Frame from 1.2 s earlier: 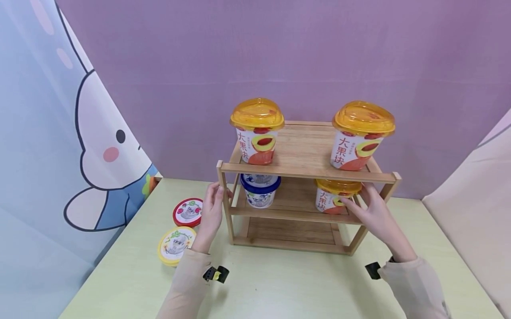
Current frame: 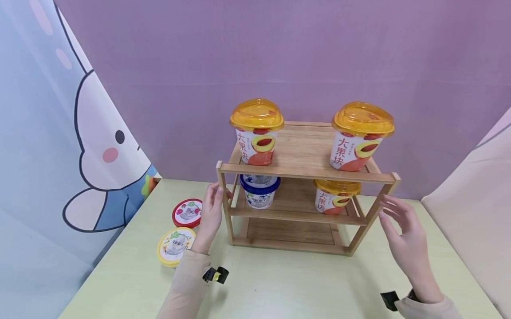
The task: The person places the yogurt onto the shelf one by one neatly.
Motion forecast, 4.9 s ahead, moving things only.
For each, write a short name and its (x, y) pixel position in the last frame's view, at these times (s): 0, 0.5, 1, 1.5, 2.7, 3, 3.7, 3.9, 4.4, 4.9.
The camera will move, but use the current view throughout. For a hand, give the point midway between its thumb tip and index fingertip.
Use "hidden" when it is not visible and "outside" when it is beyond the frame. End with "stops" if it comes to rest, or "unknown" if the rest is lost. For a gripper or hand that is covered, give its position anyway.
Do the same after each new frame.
left hand: (222, 187) (222, 187) (222, 186) (222, 187) (221, 186) (212, 189) (191, 209) (185, 216) (180, 236) (182, 251)
right hand: (383, 206) (395, 200) (384, 198) stops

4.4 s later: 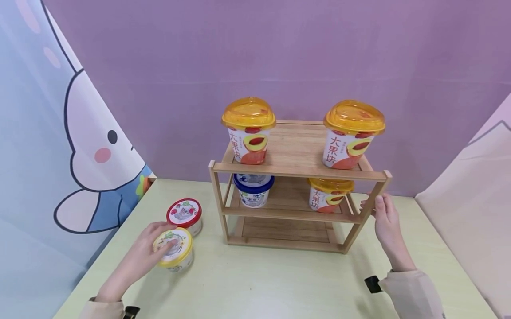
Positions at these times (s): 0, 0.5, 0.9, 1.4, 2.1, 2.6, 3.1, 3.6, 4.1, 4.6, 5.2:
small yogurt tub with yellow-rimmed lid: (174, 249) (174, 249) (176, 249) (177, 249) (180, 246) (181, 246) (180, 248) (180, 248) (182, 249) (197, 249) (235, 248)
left hand: (174, 236) (176, 251) (176, 255) (178, 255) (183, 252) (182, 249) (177, 248) (175, 246) (177, 248) (196, 249) (233, 250)

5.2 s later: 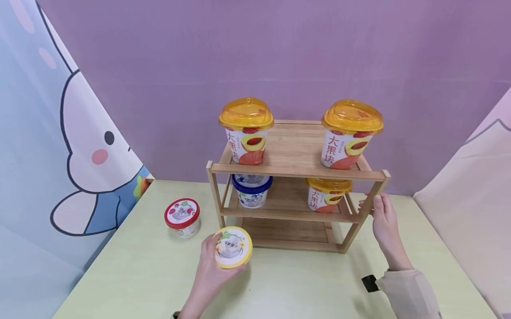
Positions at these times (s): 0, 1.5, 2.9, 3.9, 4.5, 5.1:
small yogurt tub with yellow-rimmed lid: (232, 250) (308, 246) (321, 232) stops
left hand: (231, 251) (308, 247) (320, 228) (320, 220) stops

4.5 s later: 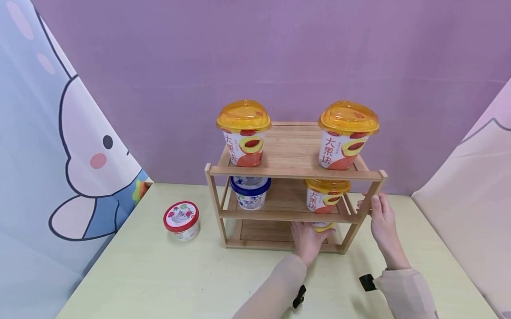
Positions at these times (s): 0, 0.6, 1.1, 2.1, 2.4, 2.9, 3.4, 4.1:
left hand: (320, 218) (317, 221) (308, 233) (254, 238) (230, 235) (199, 235) (186, 229) (184, 226)

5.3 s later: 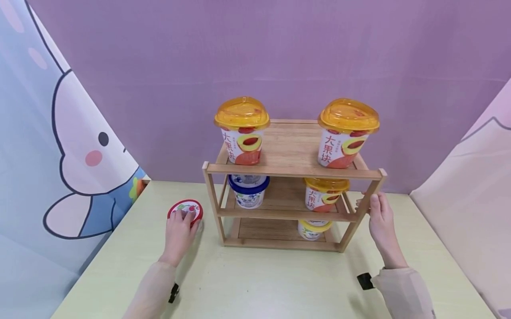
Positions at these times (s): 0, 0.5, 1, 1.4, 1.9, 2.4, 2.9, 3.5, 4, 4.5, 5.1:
small yogurt tub with red-rimmed lid: (185, 218) (186, 218) (186, 219) (188, 219) (190, 219) (190, 219) (190, 219) (190, 219) (190, 220) (188, 221) (186, 229)
left hand: (194, 218) (188, 221) (187, 222) (191, 222) (196, 220) (195, 221) (189, 220) (189, 218) (188, 219) (186, 221) (185, 228)

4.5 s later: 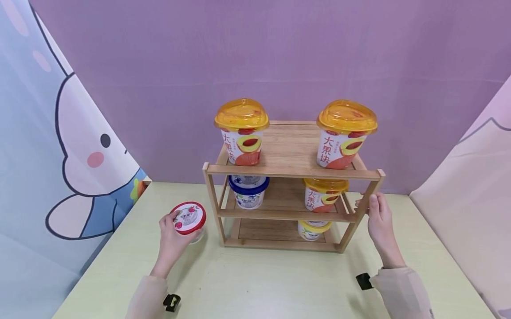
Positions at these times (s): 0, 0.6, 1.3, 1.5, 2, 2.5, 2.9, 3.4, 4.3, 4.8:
small yogurt tub with red-rimmed lid: (188, 222) (187, 229) (194, 237) (201, 239) (226, 245) (247, 244) (252, 241) (254, 236) (255, 231) (254, 229)
left hand: (187, 222) (185, 228) (193, 239) (199, 242) (227, 247) (248, 245) (252, 239) (253, 231) (251, 219) (251, 217)

